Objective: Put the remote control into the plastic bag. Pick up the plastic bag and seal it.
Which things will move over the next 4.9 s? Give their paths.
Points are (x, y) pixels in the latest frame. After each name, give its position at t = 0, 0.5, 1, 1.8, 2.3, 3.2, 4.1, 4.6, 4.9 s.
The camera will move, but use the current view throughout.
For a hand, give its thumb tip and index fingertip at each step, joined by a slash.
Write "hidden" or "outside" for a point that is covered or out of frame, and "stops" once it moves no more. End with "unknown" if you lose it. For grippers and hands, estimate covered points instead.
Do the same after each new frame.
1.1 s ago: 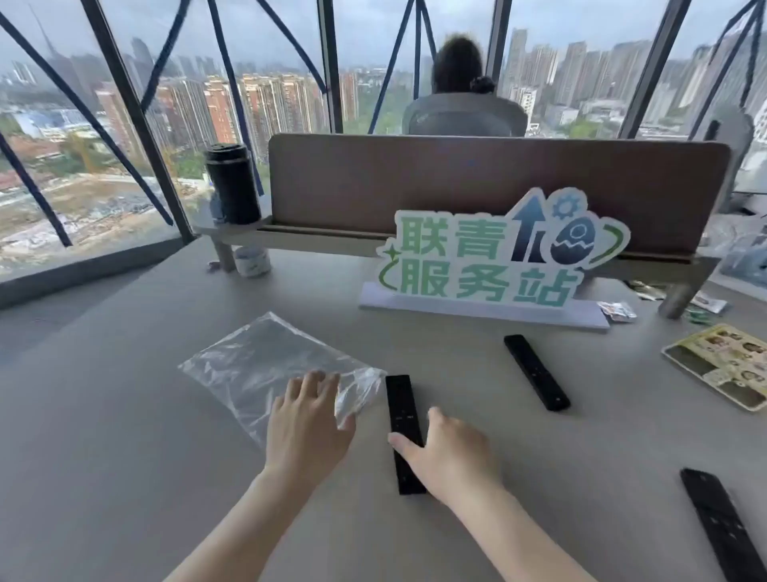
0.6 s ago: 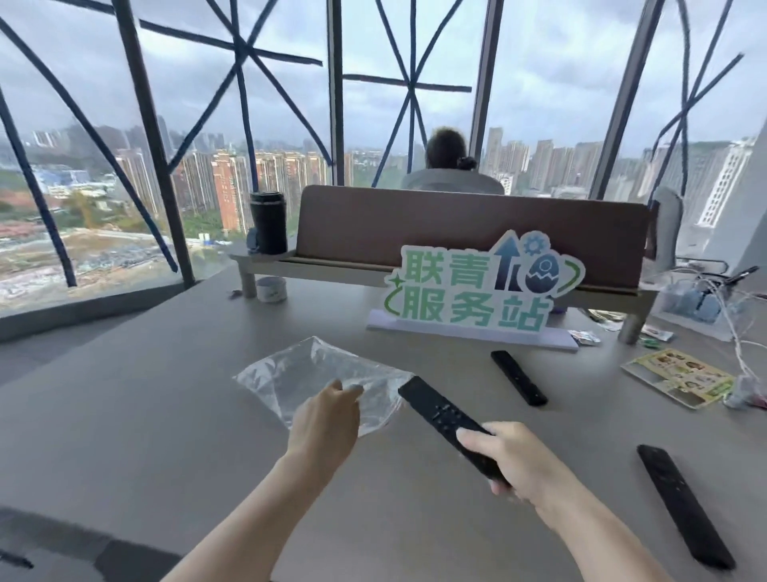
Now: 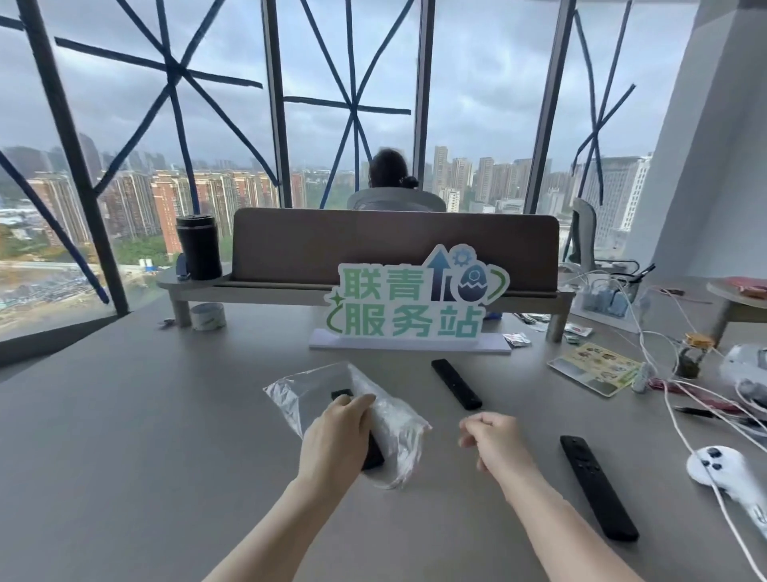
clear plastic zip bag: (348, 418) (356, 422) (375, 404) (369, 431) (366, 433) (404, 389) (472, 420) (499, 431) (484, 427)
black remote control: (457, 383) (456, 383) (515, 432) (449, 469) hidden hidden hidden hidden hidden
black remote control: (598, 486) (598, 486) (594, 484) (587, 481) (426, 455) hidden hidden hidden hidden
left hand: (363, 408)/(376, 396) (379, 430)/(373, 448) (432, 378)/(440, 392) (416, 427)/(422, 441) (407, 425)/(416, 426) (334, 336)/(342, 332) (379, 332)/(376, 344) (438, 316)/(441, 327) (438, 307)/(442, 318)
right hand: (473, 426)/(459, 433) (461, 401)/(476, 401) (542, 436)/(560, 464) (589, 497)/(613, 510) (444, 462)/(438, 474) (483, 352)/(460, 344) (543, 309)/(540, 321) (451, 307)/(450, 311) (451, 303)/(447, 310)

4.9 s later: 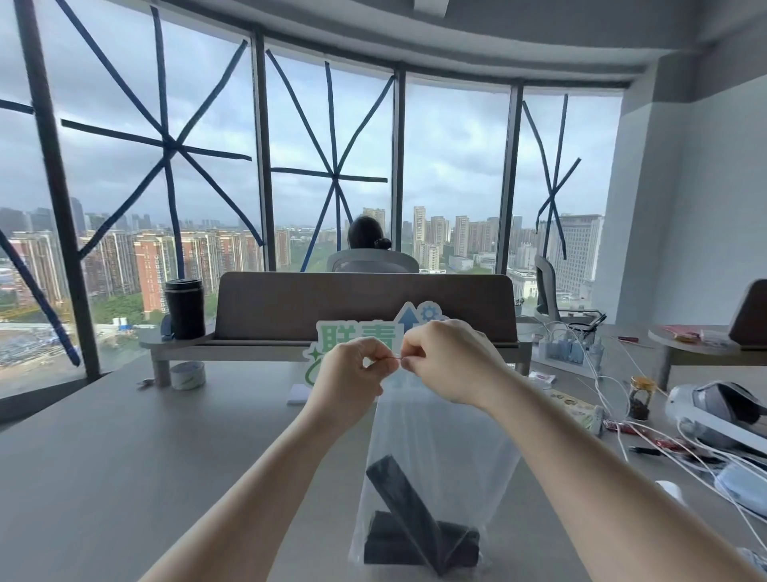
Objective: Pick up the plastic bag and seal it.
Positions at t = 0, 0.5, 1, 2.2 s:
clear plastic zip bag: (434, 462) (403, 456) (358, 446) (209, 410)
left hand: (394, 359)/(396, 368) (351, 355)/(354, 361) (291, 346)/(296, 354) (144, 409)/(152, 408)
right hand: (404, 355)/(402, 362) (432, 359)/(434, 367) (435, 364)/(439, 377) (249, 421)/(251, 430)

